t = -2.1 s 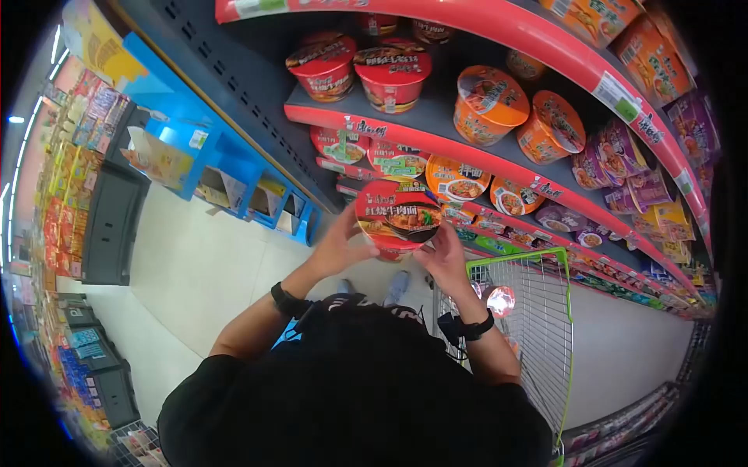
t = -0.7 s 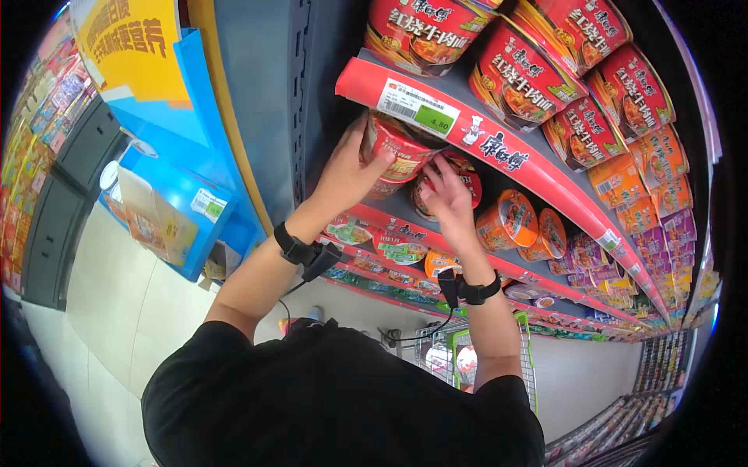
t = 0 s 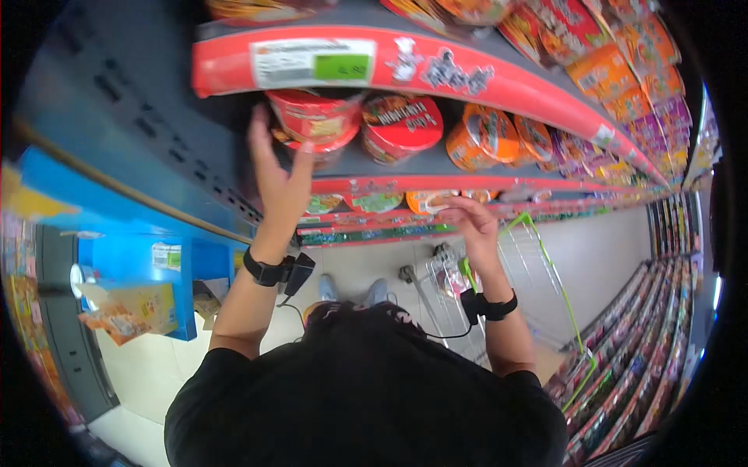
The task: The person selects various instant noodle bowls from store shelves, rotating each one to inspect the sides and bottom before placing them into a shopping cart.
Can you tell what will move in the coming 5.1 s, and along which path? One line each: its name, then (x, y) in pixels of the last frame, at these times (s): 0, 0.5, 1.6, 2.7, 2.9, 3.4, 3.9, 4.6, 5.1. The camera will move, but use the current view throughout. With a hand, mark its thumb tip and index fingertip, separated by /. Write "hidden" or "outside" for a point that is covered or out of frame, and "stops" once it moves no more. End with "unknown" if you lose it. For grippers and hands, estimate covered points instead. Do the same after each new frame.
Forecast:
red instant noodle bowl: (313, 117) (318, 100) stops
red noodle bowl with green trim: (449, 280) (449, 280) (451, 279) (481, 268) (508, 255) (405, 332) (336, 383) (386, 336) (394, 331)
left hand: (308, 142)/(263, 107) (428, 266)/(432, 269) (454, 301)/(458, 303) (414, 319)/(418, 315) (398, 325)/(402, 322) (371, 388)/(348, 360) (355, 428)/(319, 389) (418, 382)/(379, 360) (422, 369)/(380, 347)
right hand: (456, 215)/(451, 197) (515, 295)/(509, 297) (465, 277)/(461, 281) (491, 269)/(491, 271) (518, 264)/(518, 263) (440, 329)/(440, 325) (380, 390)/(356, 363) (423, 329)/(394, 301) (436, 330)/(406, 306)

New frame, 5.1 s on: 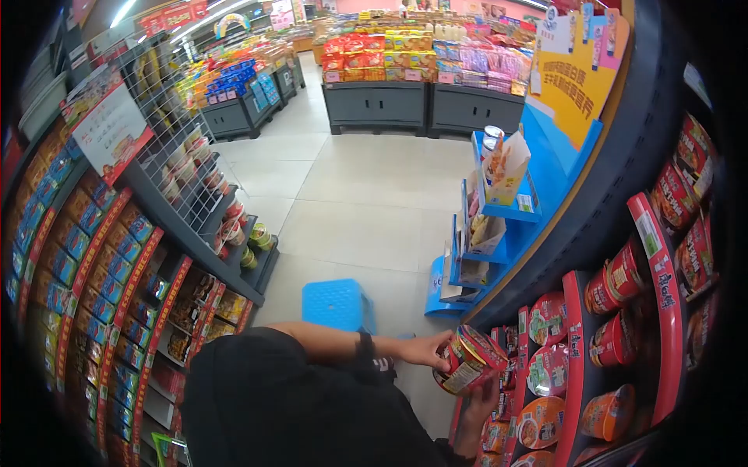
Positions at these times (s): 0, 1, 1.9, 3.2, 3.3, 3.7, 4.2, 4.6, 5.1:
red noodle bowl with green trim: (470, 361) (514, 309) (503, 348) (506, 422) (514, 417) (609, 376) (625, 348) (634, 341) (634, 341)
left hand: (447, 369)/(463, 345) (519, 269)/(521, 301) (505, 315)/(517, 316) (512, 405)/(535, 395) (522, 395)/(541, 385) (598, 340)/(620, 326) (615, 323)/(638, 304) (555, 351)/(559, 354) (487, 426)/(485, 429)
right hand: (477, 388)/(493, 370) (511, 331)/(529, 326) (515, 361)/(508, 359) (497, 443)/(505, 439) (508, 441)/(513, 437) (595, 395)/(607, 397) (624, 353)/(641, 355) (550, 436)/(554, 435) outside

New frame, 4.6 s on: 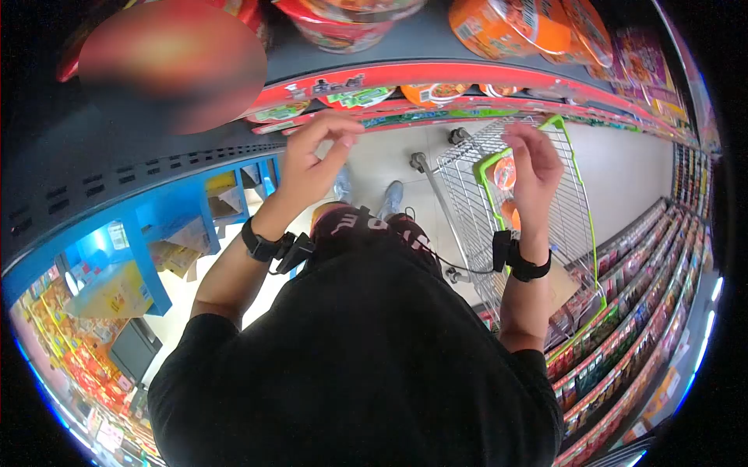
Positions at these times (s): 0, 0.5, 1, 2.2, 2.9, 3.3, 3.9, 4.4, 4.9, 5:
orange instant noodle bowl: (503, 174) (503, 174) (503, 174) (497, 175) (520, 220) (391, 338) (351, 339) (367, 320) (368, 307) (370, 306)
left hand: (348, 142)/(356, 131) (451, 183)/(455, 183) (491, 198)/(491, 193) (436, 250)/(439, 243) (377, 279)/(378, 264) (388, 352)/(383, 313) (316, 361)/(307, 307) (319, 320)/(331, 306) (320, 307)/(332, 292) (327, 308)/(330, 288)
right hand: (515, 141)/(514, 128) (519, 191)/(528, 193) (507, 170)/(520, 175) (492, 164)/(495, 170) (535, 232)/(547, 210) (403, 353)/(401, 296) (383, 342)/(375, 292) (406, 306)/(381, 295) (403, 292)/(379, 288) (408, 292)/(383, 283)

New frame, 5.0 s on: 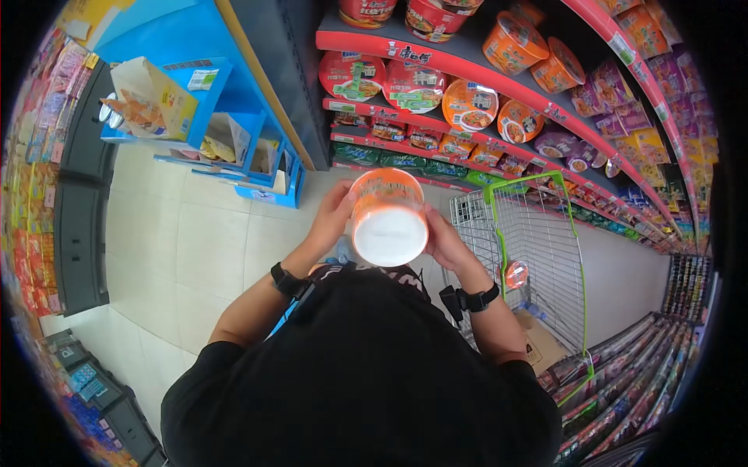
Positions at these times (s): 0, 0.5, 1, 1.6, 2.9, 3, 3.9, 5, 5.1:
orange instant noodle bowl: (388, 217) (459, 187) (541, 146) (553, 37) (538, 22) stops
left hand: (353, 193)/(360, 185) (436, 178)/(435, 164) (526, 153)/(520, 127) (543, 42)/(528, 17) (508, 132)/(510, 134) (512, 145)/(514, 148) (519, 230)/(521, 235) (494, 244)/(494, 249) (491, 245)/(493, 250)
right hand: (429, 204)/(403, 209) (487, 200)/(481, 189) (556, 174)/(555, 160) (568, 82)/(577, 60) (527, 209)/(528, 207) (528, 231)/(528, 231) (532, 269)/(526, 287) (514, 263)/(527, 275) (517, 262)/(529, 275)

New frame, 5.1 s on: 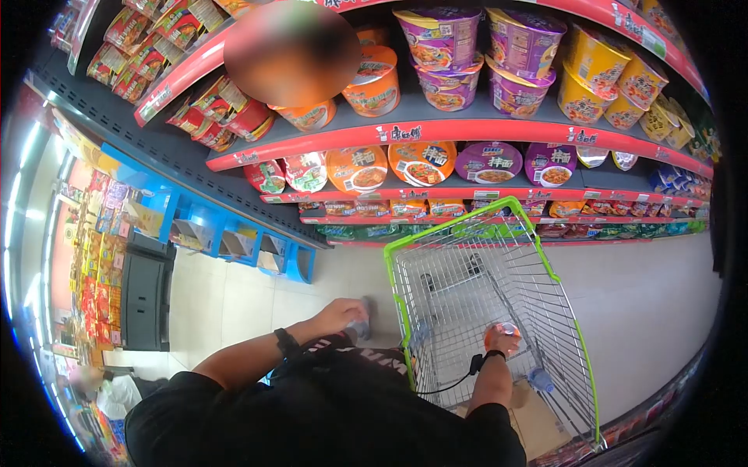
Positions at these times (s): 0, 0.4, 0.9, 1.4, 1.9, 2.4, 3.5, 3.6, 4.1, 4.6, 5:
orange instant noodle bowl: (503, 337) (502, 337) (483, 331) (379, 272) (250, 256) (229, 234) (192, 239) (192, 238) (196, 240) (211, 233) (250, 186)
left hand: (357, 312)/(364, 318) (355, 316)/(361, 319) (354, 314)/(359, 318) (326, 282)/(335, 265) (247, 253)/(261, 231) (234, 242)/(244, 227) (200, 242)/(219, 235) (206, 237)/(216, 224) (222, 234)/(227, 212) (243, 242)/(274, 221) (279, 218)/(291, 168)
right hand: (497, 324)/(521, 338) (492, 327)/(521, 336) (488, 322)/(497, 326) (403, 286)/(425, 260) (310, 251)/(310, 251) (274, 242)/(281, 237) (250, 250)/(268, 243) (246, 249)/(269, 237) (245, 252)/(277, 229) (266, 250)/(301, 223) (338, 224)/(351, 208)

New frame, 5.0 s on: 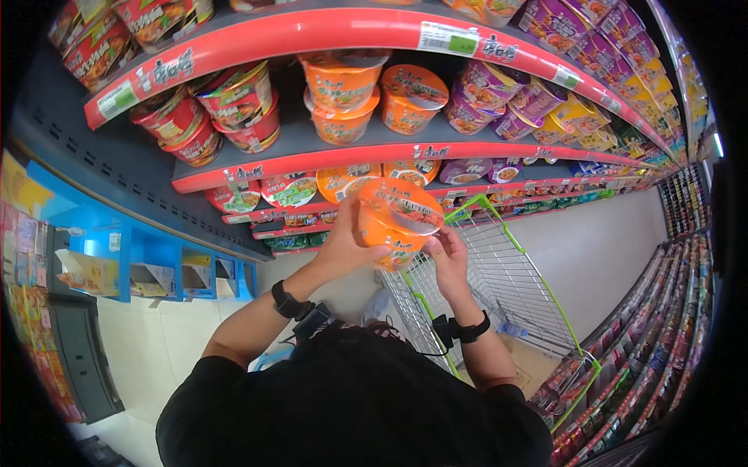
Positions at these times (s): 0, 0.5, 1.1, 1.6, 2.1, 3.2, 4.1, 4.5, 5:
orange instant noodle bowl: (397, 222) (443, 110) (445, 86) (432, 74) (427, 75) (419, 79) stops
left hand: (389, 249)/(368, 191) (422, 138)/(400, 95) (429, 95)/(401, 57) (431, 96)/(395, 64) (429, 108)/(397, 78) (394, 453)/(427, 451) (226, 452)/(228, 455) outside (477, 447)/(495, 437)
right hand: (428, 242)/(429, 226) (470, 156)/(475, 118) (465, 109)/(473, 76) (441, 103)/(452, 72) (432, 111)/(438, 87) (406, 291)/(414, 291) (412, 296)/(423, 305) (422, 302)/(432, 309) (452, 273)/(458, 281)

